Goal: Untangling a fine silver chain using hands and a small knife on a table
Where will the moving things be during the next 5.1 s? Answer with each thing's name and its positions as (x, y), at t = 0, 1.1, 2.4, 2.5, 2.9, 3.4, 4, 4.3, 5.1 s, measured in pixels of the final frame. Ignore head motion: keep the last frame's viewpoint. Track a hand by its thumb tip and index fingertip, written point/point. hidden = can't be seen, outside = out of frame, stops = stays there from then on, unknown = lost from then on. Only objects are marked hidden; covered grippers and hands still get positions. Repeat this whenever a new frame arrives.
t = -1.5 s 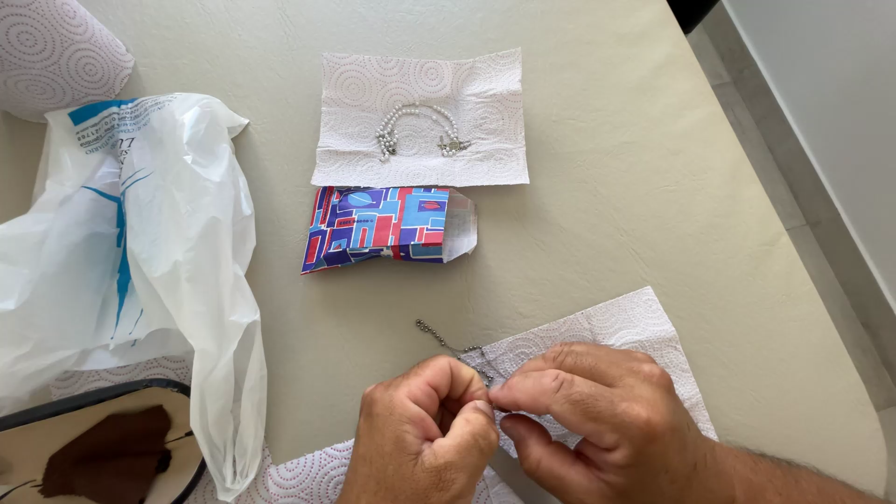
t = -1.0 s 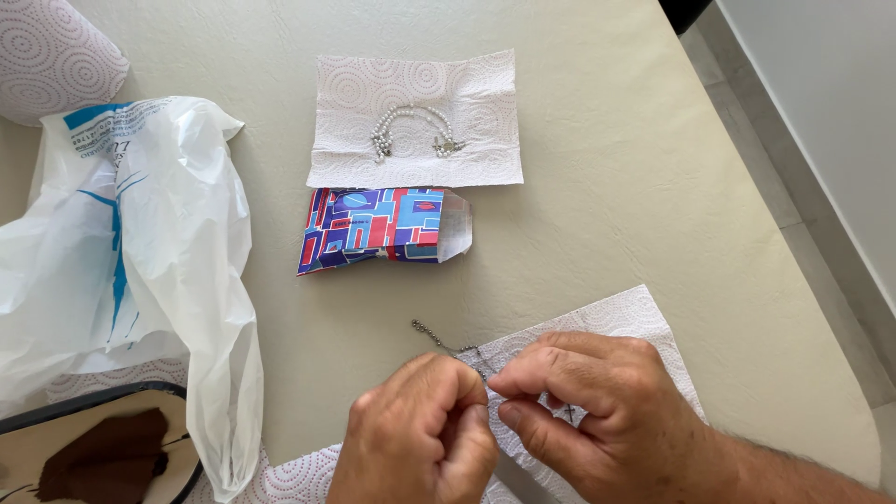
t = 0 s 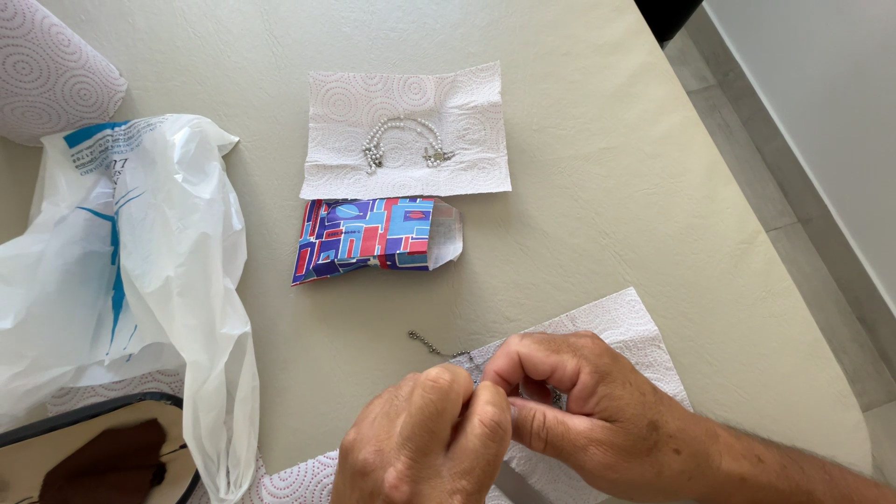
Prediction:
fine silver beaded chain: (465, 356) (475, 368) (510, 349) (510, 351) (510, 345) (518, 343) (541, 338) (542, 385) (567, 383)
left hand: (471, 387)/(486, 401) (454, 374)/(467, 392) (503, 402)/(498, 429) (503, 400)/(499, 426) (506, 418)/(496, 396) (503, 391)/(495, 419) (484, 379)/(498, 399) (509, 378)/(521, 394) (607, 380)/(627, 427)
right hand: (489, 407)/(497, 420) (534, 351)/(527, 350) (626, 241)/(623, 238) (617, 241)/(619, 243) (647, 218)/(648, 223) (632, 226)/(633, 231) (604, 241)/(609, 252) (596, 249)/(601, 261) (597, 260)/(598, 266)

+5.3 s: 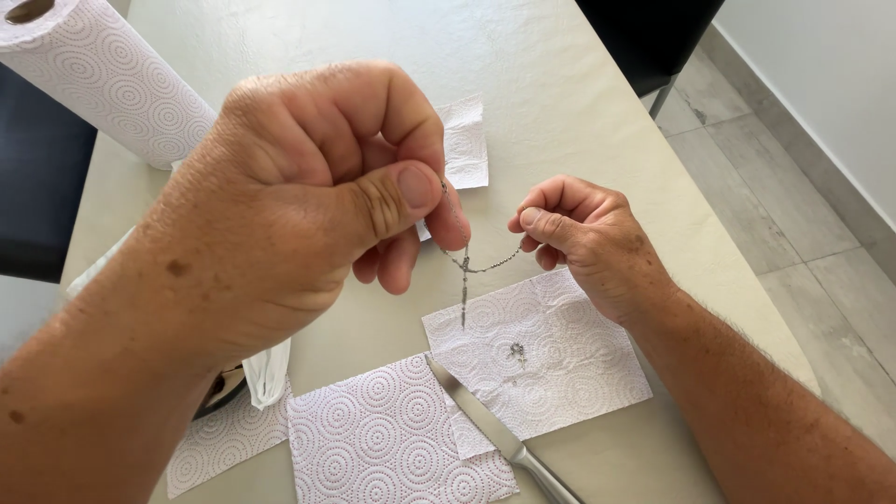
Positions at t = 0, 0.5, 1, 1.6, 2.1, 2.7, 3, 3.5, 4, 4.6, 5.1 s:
fine silver beaded chain: (465, 269) (473, 281) (398, 286) (401, 252) (421, 249) (424, 263) (401, 284) (369, 324) (400, 310) (368, 324) (370, 323)
left hand: (440, 185)/(428, 198) (430, 229)/(433, 251) (354, 280)/(386, 286) (317, 264)/(308, 317) (385, 225)/(382, 272) (380, 250)/(369, 281) (358, 282)/(351, 298) (273, 330)/(309, 329) (382, 336)/(373, 351) (451, 333)/(463, 340) (443, 332)/(462, 329)
right hand: (524, 217)/(526, 221) (527, 218)/(526, 222) (526, 220)/(526, 227) (524, 222)/(528, 227) (527, 218)/(533, 222) (513, 237)/(517, 245) (510, 245)/(512, 253) (488, 273)/(489, 281) (497, 260)/(495, 269) stops

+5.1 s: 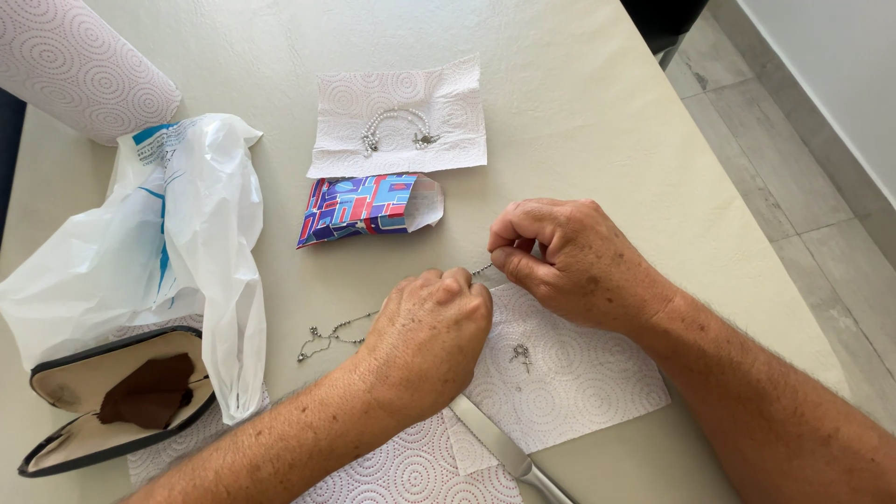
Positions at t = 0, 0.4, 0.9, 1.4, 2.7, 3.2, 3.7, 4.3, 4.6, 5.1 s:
fine silver beaded chain: (357, 328) (332, 338) (331, 337) (356, 329) (471, 275) (466, 288) (454, 289) (454, 292) (457, 297) (459, 300)
left hand: (439, 332)/(461, 328) (416, 345)/(437, 336) (422, 338)/(436, 343) (454, 329)/(473, 341) (448, 310)/(448, 320) (448, 311)/(451, 318) (451, 308)/(449, 320) (450, 312)/(443, 325) (449, 317)/(449, 330) (450, 317)/(451, 332)
right hand: (499, 253)/(502, 260) (497, 255)/(502, 261) (500, 255)/(505, 263) (505, 257)/(503, 264) (494, 256)/(495, 261) (481, 274)/(492, 281) (465, 282)/(473, 287) (465, 281)/(467, 289) (466, 284)/(469, 295) (467, 289)/(473, 298)

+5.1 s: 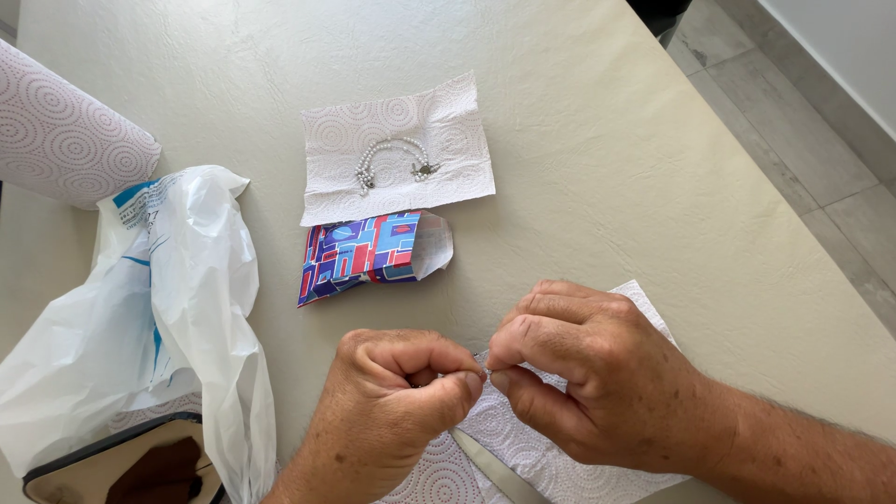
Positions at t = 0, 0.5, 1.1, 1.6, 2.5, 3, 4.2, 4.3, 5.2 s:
left hand: (474, 383)/(478, 402) (467, 386)/(476, 403) (471, 384)/(480, 402) (472, 386)/(481, 403) (463, 374)/(472, 402) (469, 361)/(485, 376) (485, 361)/(501, 373) (485, 360)/(501, 365) (485, 393)/(487, 367)
right hand: (494, 365)/(501, 374) (493, 367)/(504, 375) (493, 367)/(504, 374) (497, 366)/(504, 374) (496, 355)/(504, 367) (495, 349)/(504, 361) (487, 356)/(498, 361) (485, 357)/(492, 363) (478, 389)/(479, 376)

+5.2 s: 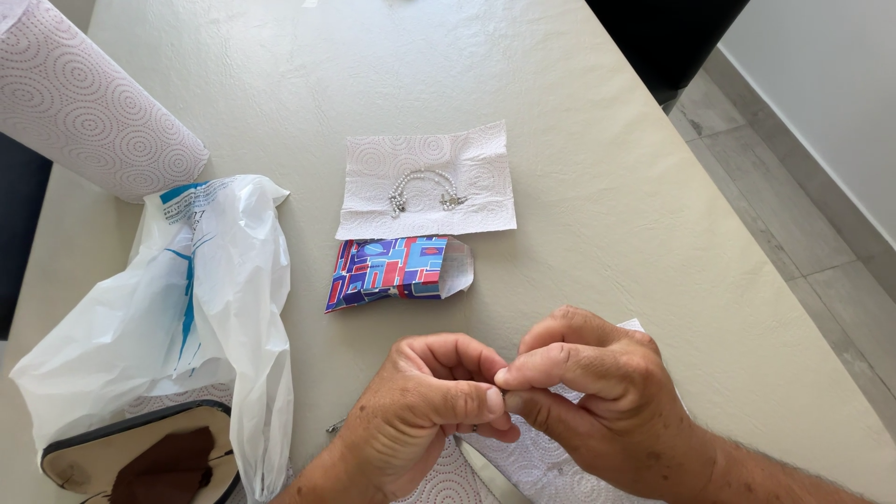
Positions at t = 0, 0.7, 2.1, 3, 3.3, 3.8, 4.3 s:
left hand: (505, 403)/(506, 381) (506, 404)/(509, 385) (516, 401)/(503, 396) (513, 386)/(510, 390) (503, 391)/(497, 390) (501, 396)/(494, 401) (503, 408)/(497, 410)
right hand: (502, 397)/(505, 385) (501, 396)/(519, 390) (526, 385)/(520, 396) (523, 374)/(521, 391) (509, 385)/(517, 396) (510, 379)/(515, 381) (515, 379)/(520, 381)

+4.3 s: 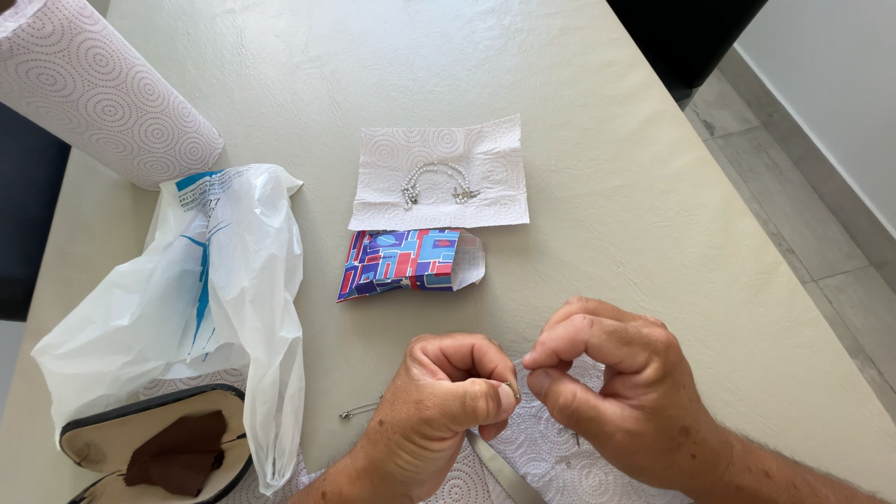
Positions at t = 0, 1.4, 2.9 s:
left hand: (514, 399)/(508, 400) (519, 385)/(536, 366) (512, 395)/(507, 399)
right hand: (527, 370)/(533, 371) (542, 375)/(547, 390) (541, 369)/(548, 380)

